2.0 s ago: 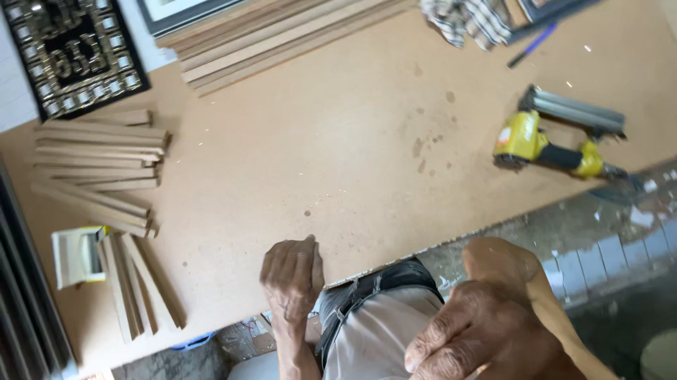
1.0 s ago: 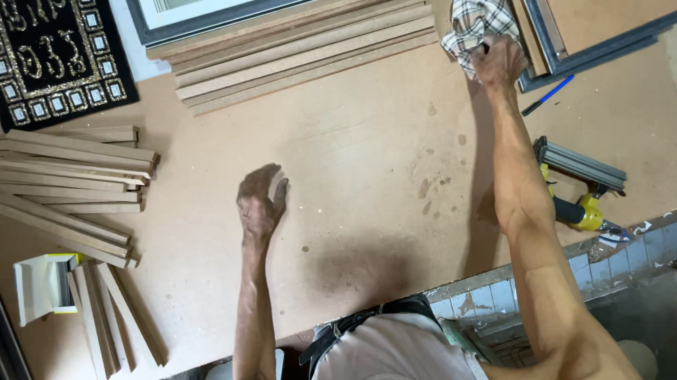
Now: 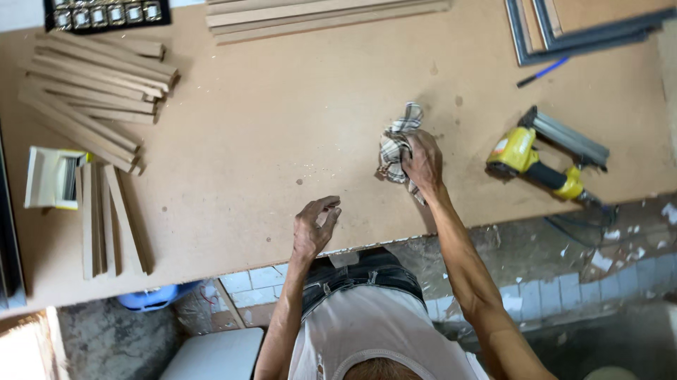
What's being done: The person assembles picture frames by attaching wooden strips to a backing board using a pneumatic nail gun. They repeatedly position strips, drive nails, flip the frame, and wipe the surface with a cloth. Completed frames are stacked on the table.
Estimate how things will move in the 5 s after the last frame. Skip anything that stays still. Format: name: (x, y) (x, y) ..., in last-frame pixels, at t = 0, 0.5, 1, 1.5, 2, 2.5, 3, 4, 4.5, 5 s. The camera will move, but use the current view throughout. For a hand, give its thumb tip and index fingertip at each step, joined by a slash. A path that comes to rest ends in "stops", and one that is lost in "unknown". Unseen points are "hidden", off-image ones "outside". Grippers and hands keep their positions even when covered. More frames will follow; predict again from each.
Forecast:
plaid cloth: (399, 150) (393, 294) (358, 305) (343, 340) (324, 335) (383, 334) (326, 263) outside outside outside
stack of black and gold calligraphy panels: hidden outside outside outside outside outside outside (329, 34) outside outside
left hand: (341, 210)/(336, 194) (348, 258)/(363, 242) (342, 274)/(350, 267) (323, 312)/(328, 311) (305, 310)/(310, 301) (373, 304)/(377, 293) (437, 305)/(427, 303) (145, 17)/(154, 32) outside outside
right hand: (404, 151)/(403, 133) (340, 268)/(351, 258) outside outside outside outside outside (491, 19)/(484, 23) unknown

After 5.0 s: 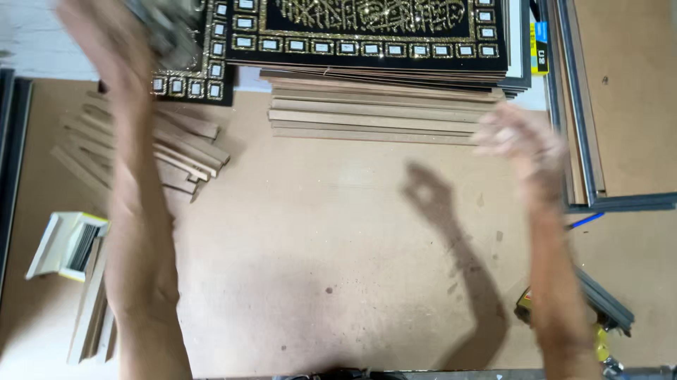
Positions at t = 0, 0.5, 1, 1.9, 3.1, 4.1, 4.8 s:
plaid cloth: (169, 30) (354, 226) (55, 277) (343, 347) (353, 240) (280, 299) (421, 266)
glazed picture frame, white front and grey back: hidden outside outside (280, 269) (351, 265) stops
left hand: (138, 4)/outside outside outside (184, 308)/(183, 271) (232, 247)/(230, 227) unknown
right hand: (508, 127)/(502, 104) (366, 197)/(352, 183) outside (358, 320)/(359, 307) (325, 278)/(318, 230) (286, 326)/(265, 319) (394, 264)/(413, 234)

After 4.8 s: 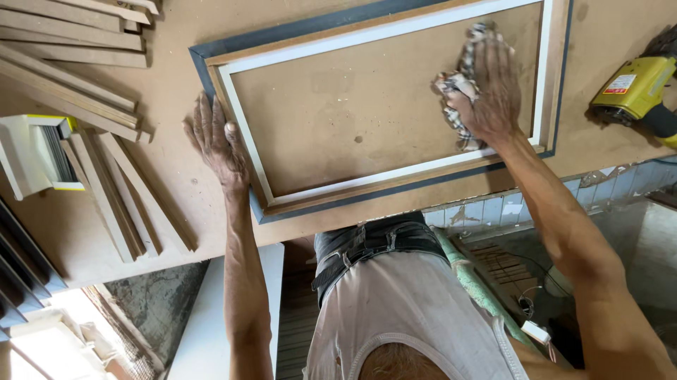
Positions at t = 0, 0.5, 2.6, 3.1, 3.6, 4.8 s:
plaid cloth: (469, 87) (372, 140) outside stops
calligraphy panel with brown backing board: hidden hidden outside outside outside (378, 53)
left hand: (230, 124)/(215, 101) (223, 121)/(206, 101) outside outside unknown
right hand: (435, 91)/(458, 42) (331, 147)/(366, 112) outside outside outside (538, 83)/(562, 33)

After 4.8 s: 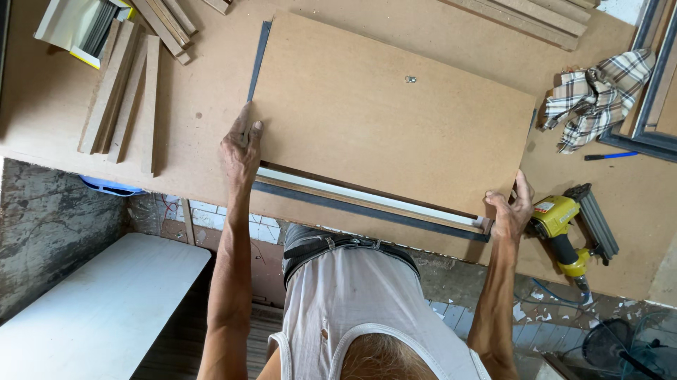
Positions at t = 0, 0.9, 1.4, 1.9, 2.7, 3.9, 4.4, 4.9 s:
calligraphy panel with brown backing board: (391, 114) (386, 132) (384, 134) (370, 155) (358, 147) (358, 155) stops
glazed picture frame, white front and grey back: (381, 137) (381, 137) (384, 129) (373, 153) (361, 148) (358, 155) stops
yellow pneumatic nail gun: (568, 227) (568, 227) (568, 227) (568, 227) (568, 227) (549, 256) (522, 267) (537, 250)
left hand: (261, 123)/(246, 108) (264, 154)/(242, 137) (269, 162)/(245, 145) (266, 192)/(234, 158) (254, 202)/(229, 165) unknown
right hand: (490, 194)/(515, 167) (488, 209)/(508, 187) (487, 216)/(509, 197) (472, 244)/(496, 220) (468, 241)/(494, 221) (534, 275)/(548, 253) (513, 295)/(523, 275) (531, 280)/(538, 262)

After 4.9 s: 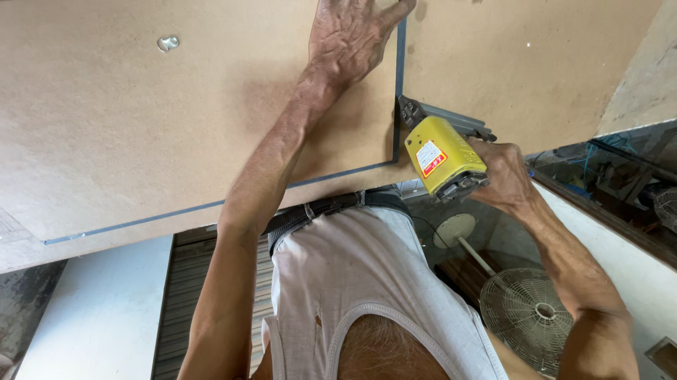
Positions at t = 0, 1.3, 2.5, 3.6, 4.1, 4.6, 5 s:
yellow pneumatic nail gun: (446, 153) (453, 49) (306, 31) outside outside outside outside
left hand: (380, 18)/outside (212, 9)/outside (71, 19)/(40, 13) (51, 52)/outside outside (32, 126)/outside (59, 165)/(15, 146)
right hand: (451, 179)/(458, 155) (438, 92)/(431, 58) (313, 94)/(312, 54) (79, 85)/(63, 41) (63, 106)/(46, 65) outside (35, 179)/(1, 146)

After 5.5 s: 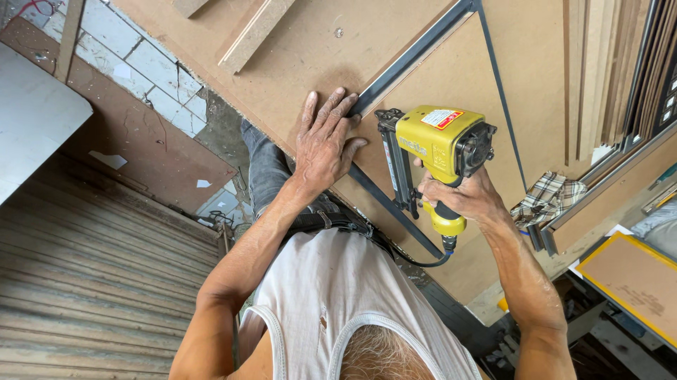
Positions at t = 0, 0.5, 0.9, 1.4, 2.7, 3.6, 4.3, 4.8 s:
calligraphy panel with brown backing board: (444, 142) (444, 142) (444, 142) (444, 142) (444, 142) (444, 142) (489, 272) (524, 254)
glazed picture frame, white front and grey back: (444, 142) (444, 142) (444, 142) (444, 142) (444, 142) (444, 142) (484, 273) (519, 251)
yellow pneumatic nail gun: (439, 153) (426, 204) (412, 216) (431, 254) (442, 289) (481, 268) hidden hidden
left hand: (363, 145)/(356, 119) (362, 161)/(374, 141) (346, 157)/(369, 143) (373, 183)/(392, 169) (409, 234)/(428, 229) (393, 78)/(355, 14) (414, 216)/(400, 210) (560, 207)/(546, 188)
right hand: (423, 186)/(421, 162) (411, 232)/(410, 206) (396, 238)/(399, 235) (412, 269)/(416, 257) (420, 300)/(425, 289) (459, 235)/(480, 239) outside/(429, 363) (417, 298)/(414, 296)

